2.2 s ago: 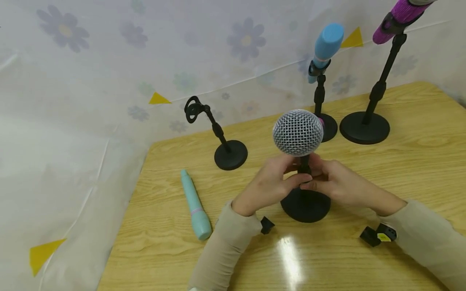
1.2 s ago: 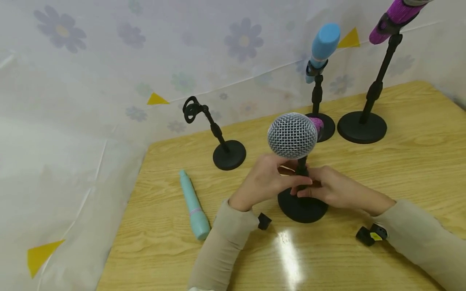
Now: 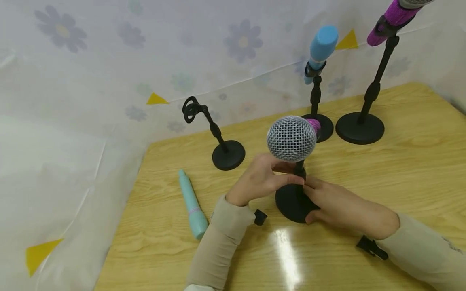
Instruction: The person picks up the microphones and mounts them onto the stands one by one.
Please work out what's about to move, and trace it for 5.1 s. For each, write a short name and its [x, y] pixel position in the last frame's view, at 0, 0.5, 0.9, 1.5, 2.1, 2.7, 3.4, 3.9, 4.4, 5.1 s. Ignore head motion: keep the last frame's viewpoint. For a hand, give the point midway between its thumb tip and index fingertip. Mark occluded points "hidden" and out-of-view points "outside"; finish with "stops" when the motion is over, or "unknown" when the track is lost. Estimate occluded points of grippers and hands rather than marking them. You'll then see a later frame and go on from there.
purple microphone with silver mesh head: [294, 137] [293, 139] [300, 128] [298, 127] [286, 109] [276, 86] [269, 69] [267, 62] stops
black round-base microphone stand: [299, 182] [296, 182] [292, 175] [292, 175] [286, 157] [280, 138] [274, 120] [272, 112] stops
left hand: [305, 172] [303, 172] [297, 170] [290, 207] [286, 192] [283, 174] [280, 153] [279, 142] [276, 145] [231, 153]
right hand: [304, 206] [306, 208] [307, 202] [302, 199] [297, 185] [291, 165] [286, 150] [285, 145] [284, 142] [256, 146]

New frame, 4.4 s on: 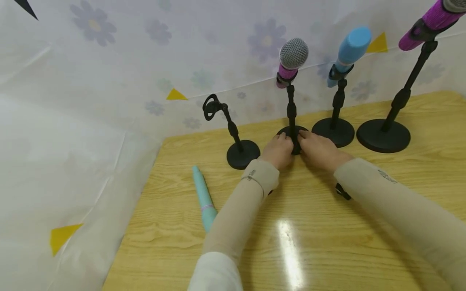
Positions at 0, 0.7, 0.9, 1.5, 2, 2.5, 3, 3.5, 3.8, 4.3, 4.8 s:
black round-base microphone stand: [234, 132] [234, 132] [234, 132] [237, 134] [243, 139] [251, 146] [264, 153] [280, 157] [288, 159] [299, 164] [305, 167]
left hand: [293, 148] [247, 153] [239, 151] [248, 157] [253, 163] [260, 172] [271, 179] [286, 178] [293, 179] [300, 179] [306, 192]
right hand: [301, 145] [273, 147] [258, 150] [254, 158] [260, 165] [268, 173] [279, 183] [293, 193] [298, 196] [305, 187] [308, 194]

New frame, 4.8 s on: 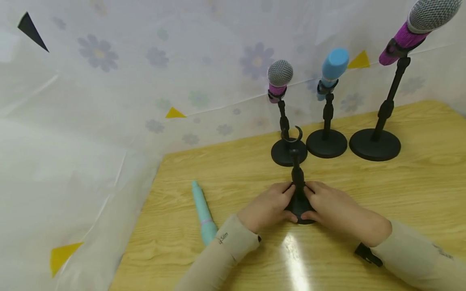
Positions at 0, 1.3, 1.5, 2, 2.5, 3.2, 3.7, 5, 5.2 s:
mint green microphone: [205, 215] [205, 215] [205, 215] [210, 220] [226, 203] [250, 146] [275, 103] [297, 119] [298, 121]
left hand: [301, 200] [267, 198] [241, 196] [210, 209] [223, 201] [254, 157] [276, 118] [305, 121] [303, 122]

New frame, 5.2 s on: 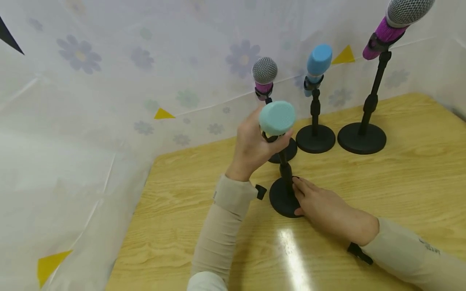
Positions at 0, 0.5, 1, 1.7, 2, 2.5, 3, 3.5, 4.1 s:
mint green microphone: [276, 120] [286, 123] [279, 131] [273, 131] [276, 130] [292, 132] [294, 130] [281, 144] [281, 144]
left hand: [289, 119] [286, 128] [294, 129] [276, 140] [294, 166] [299, 172] [300, 172] [300, 169] [300, 165]
right hand: [296, 200] [295, 200] [295, 200] [292, 194] [288, 189] [292, 192] [294, 191] [292, 188] [292, 187]

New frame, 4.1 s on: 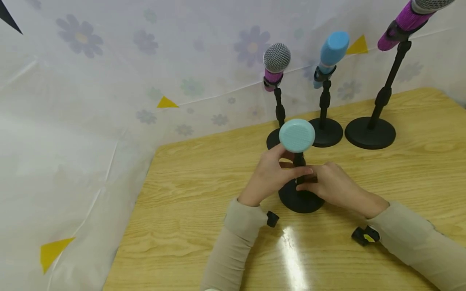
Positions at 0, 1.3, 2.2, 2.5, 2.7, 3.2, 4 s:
mint green microphone: [297, 136] [299, 141] [295, 144] [292, 145] [293, 145] [294, 146] [287, 139]
left hand: [310, 160] [315, 169] [312, 173] [310, 172] [310, 172] [305, 180] [298, 205]
right hand: [299, 182] [303, 189] [300, 190] [301, 191] [301, 192] [306, 199] [302, 209]

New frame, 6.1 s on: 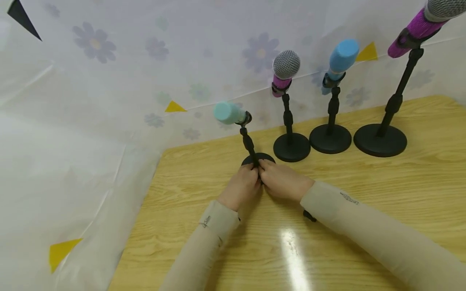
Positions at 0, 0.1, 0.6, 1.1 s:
black round-base microphone stand: [249, 145] [248, 143] [244, 134] [243, 128]
mint green microphone: [231, 114] [229, 112] [227, 101] [230, 95]
left hand: [262, 173] [261, 171] [259, 163] [259, 158]
right hand: [263, 174] [261, 172] [257, 161] [254, 154]

